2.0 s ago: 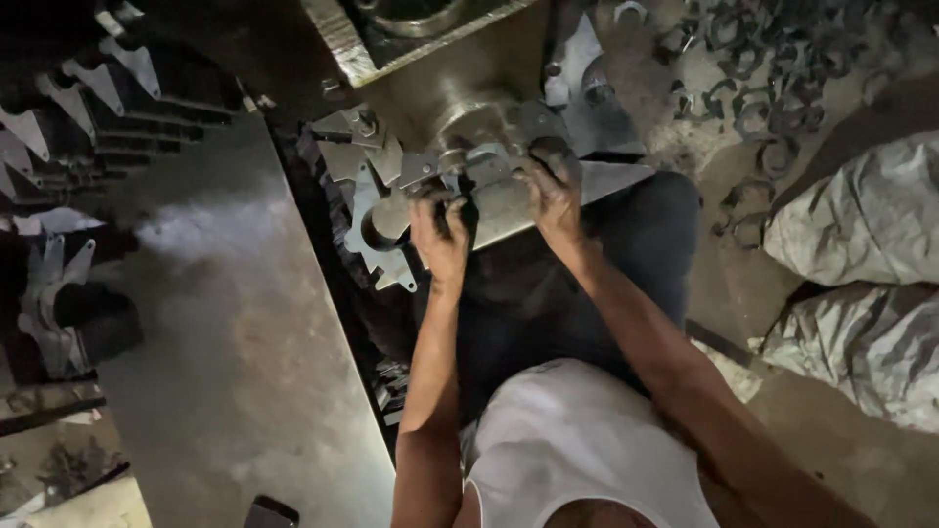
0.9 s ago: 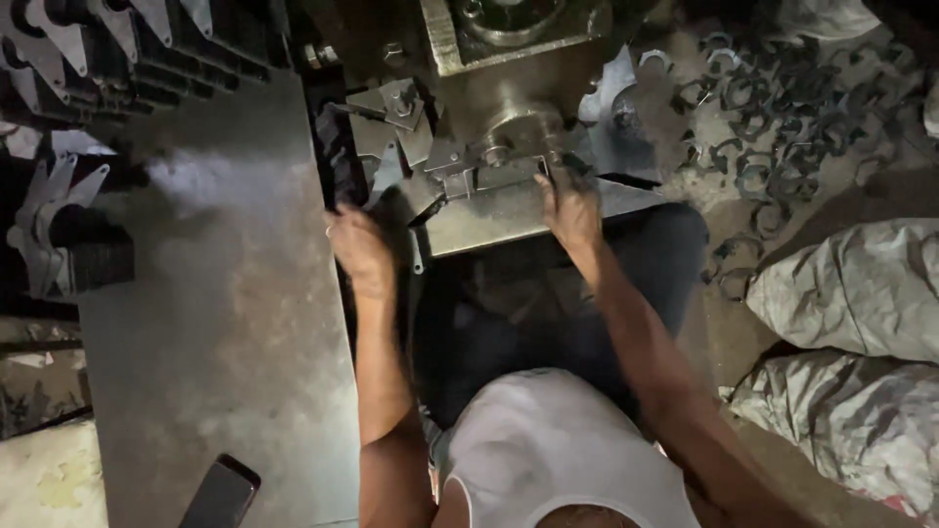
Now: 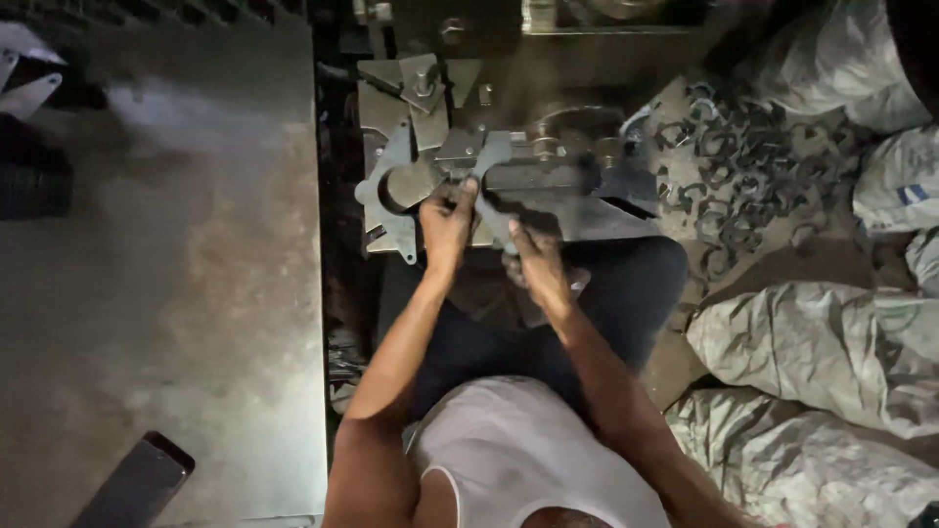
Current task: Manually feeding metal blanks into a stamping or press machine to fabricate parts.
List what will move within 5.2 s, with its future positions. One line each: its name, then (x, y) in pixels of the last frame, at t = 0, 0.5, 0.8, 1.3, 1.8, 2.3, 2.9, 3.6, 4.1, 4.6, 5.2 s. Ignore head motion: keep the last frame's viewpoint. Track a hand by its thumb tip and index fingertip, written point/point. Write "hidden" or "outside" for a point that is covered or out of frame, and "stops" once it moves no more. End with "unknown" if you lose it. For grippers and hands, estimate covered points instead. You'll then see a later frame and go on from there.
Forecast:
notched grey metal blank: (484, 191) (485, 189) (490, 180) (502, 188) (539, 163) (545, 150) (575, 158) (534, 151) (530, 166) (531, 166) hidden
left hand: (471, 182)/(469, 208) (480, 209)/(476, 215) (479, 223)/(468, 205) (474, 177)/(475, 173) (497, 192)/(499, 185) (498, 209)/(502, 198) (516, 213)/(536, 194) (494, 197)/(483, 176) (488, 181)/(493, 180) (473, 178)/(466, 169) (330, 158)/(328, 174)
right hand: (513, 223)/(502, 240) (517, 211)/(510, 233) (571, 174)/(551, 206) (563, 204)/(554, 213) (533, 202)/(520, 189) (522, 207)/(515, 191) (551, 203)/(583, 165) (554, 195)/(565, 172) (563, 193)/(558, 179) (562, 179)/(581, 165) (706, 211)/(697, 211)

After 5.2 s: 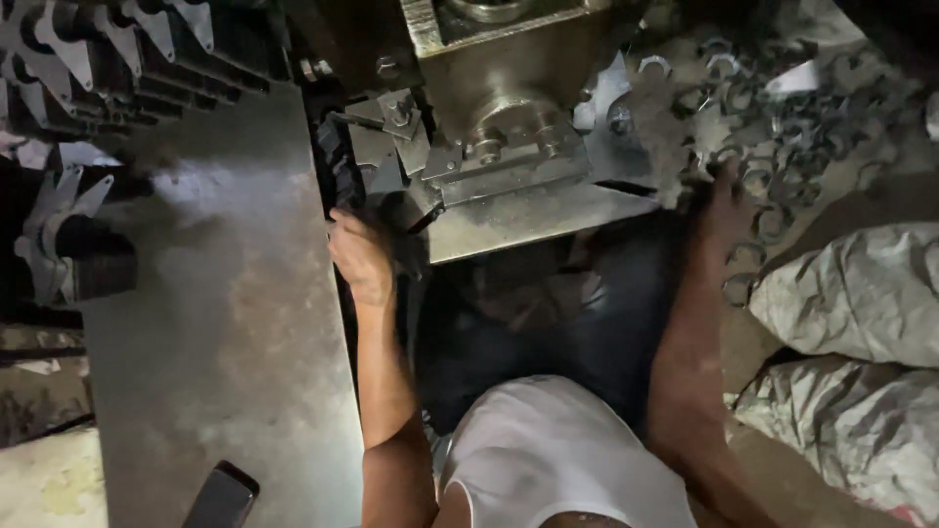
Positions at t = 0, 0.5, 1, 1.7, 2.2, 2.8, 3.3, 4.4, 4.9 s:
notched grey metal blank: hidden (461, 218) (455, 207) (451, 199) (481, 187) (474, 186) (508, 162) (516, 154) (476, 163)
left hand: (346, 210)/(347, 224) (451, 215)/(449, 227) (450, 226)/(449, 229) (456, 227)/(453, 226) (464, 205)/(460, 180) (471, 197)/(473, 194) (481, 227)/(482, 217) (488, 193)/(497, 167) (474, 211)/(454, 192)
right hand: (721, 170)/(717, 172) (499, 247)/(489, 256) (487, 228)/(485, 246) (486, 216)/(482, 232) (524, 198)/(512, 210) (504, 241)/(493, 238) (500, 224)/(489, 203) (530, 195)/(538, 176) (515, 198)/(518, 167)

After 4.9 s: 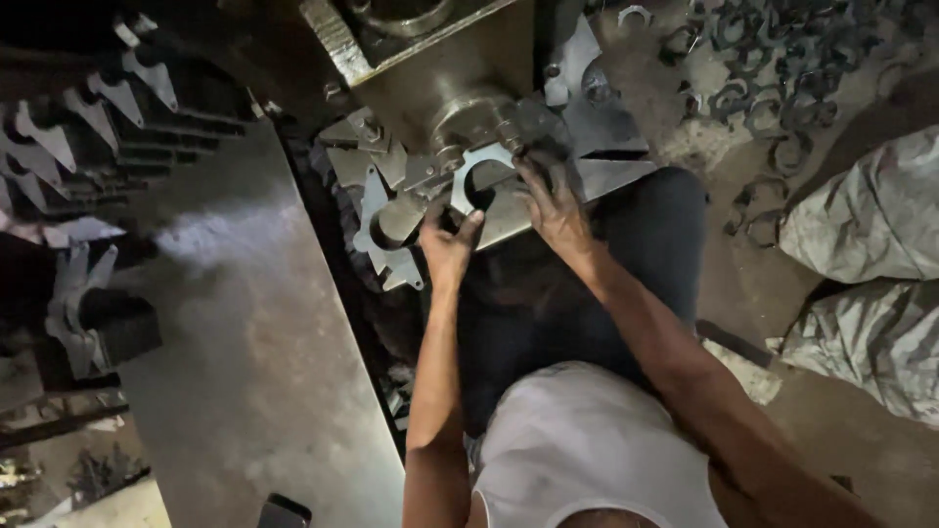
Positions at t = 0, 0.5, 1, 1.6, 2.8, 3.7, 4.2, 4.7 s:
notched grey metal blank: (475, 161) (484, 163) (493, 176) (495, 191) hidden hidden hidden hidden
left hand: (481, 209)/(459, 194) (473, 213)/(452, 200) (468, 217)/(460, 208) (462, 213)/(456, 206) (371, 218)/(362, 230) (449, 207)/(456, 222) (448, 221)/(449, 222) (469, 230)/(451, 210)
right hand: (520, 191)/(517, 158) (537, 187)/(524, 167) (543, 184)/(531, 166) (537, 188)/(535, 175) (770, 102)/(768, 116) (494, 223)/(491, 235) (484, 212)/(488, 231) (513, 210)/(495, 229)

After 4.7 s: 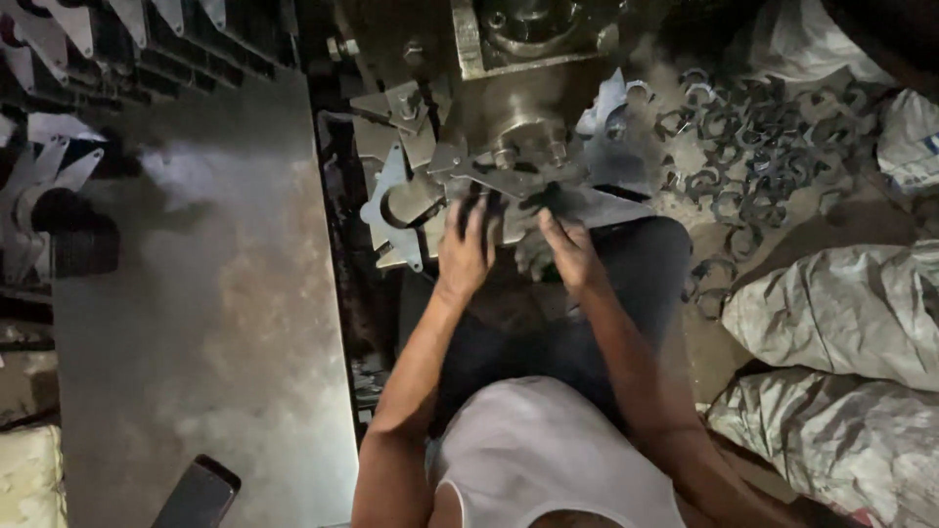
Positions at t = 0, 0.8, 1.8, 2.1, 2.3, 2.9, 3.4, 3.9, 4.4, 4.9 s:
notched grey metal blank: (496, 182) (527, 174) (554, 154) (542, 152) (509, 156) (519, 179) (520, 175) (576, 175) hidden hidden
notched grey metal blank: hidden hidden hidden hidden hidden hidden hidden hidden (481, 230) (467, 213)
left hand: (489, 227)/(479, 202) (502, 214)/(508, 206) (521, 215)/(541, 189) (519, 185)/(520, 162) (498, 201)/(469, 166) (481, 200)/(483, 194) (478, 198)/(472, 188) (337, 205)/(333, 211) (473, 224)/(465, 236) (462, 236)/(458, 238)
right hand: (543, 215)/(517, 231) (531, 219)/(519, 210) (552, 199)/(556, 185) (549, 190)/(566, 168) (545, 196)/(553, 175) (567, 189)/(558, 171) (554, 187)/(559, 176) (607, 191)/(612, 180) (518, 262)/(507, 257) (501, 240)/(498, 252)

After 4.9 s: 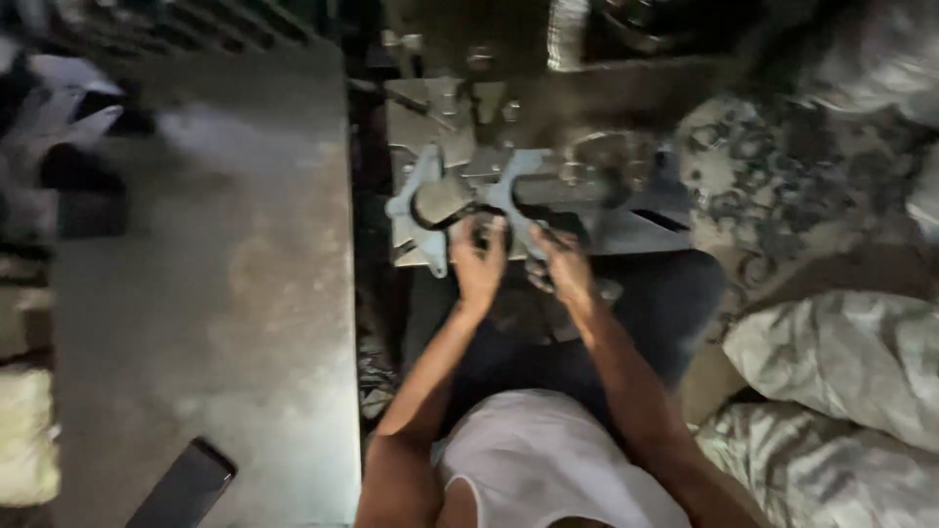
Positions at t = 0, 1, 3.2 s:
notched grey metal blank: (506, 195) (489, 178) (461, 184)
left hand: (498, 217)/(494, 219) (486, 185)/(484, 189) (465, 207)/(439, 182)
right hand: (536, 227)/(531, 238) (571, 212)/(564, 202) (476, 239)/(466, 216)

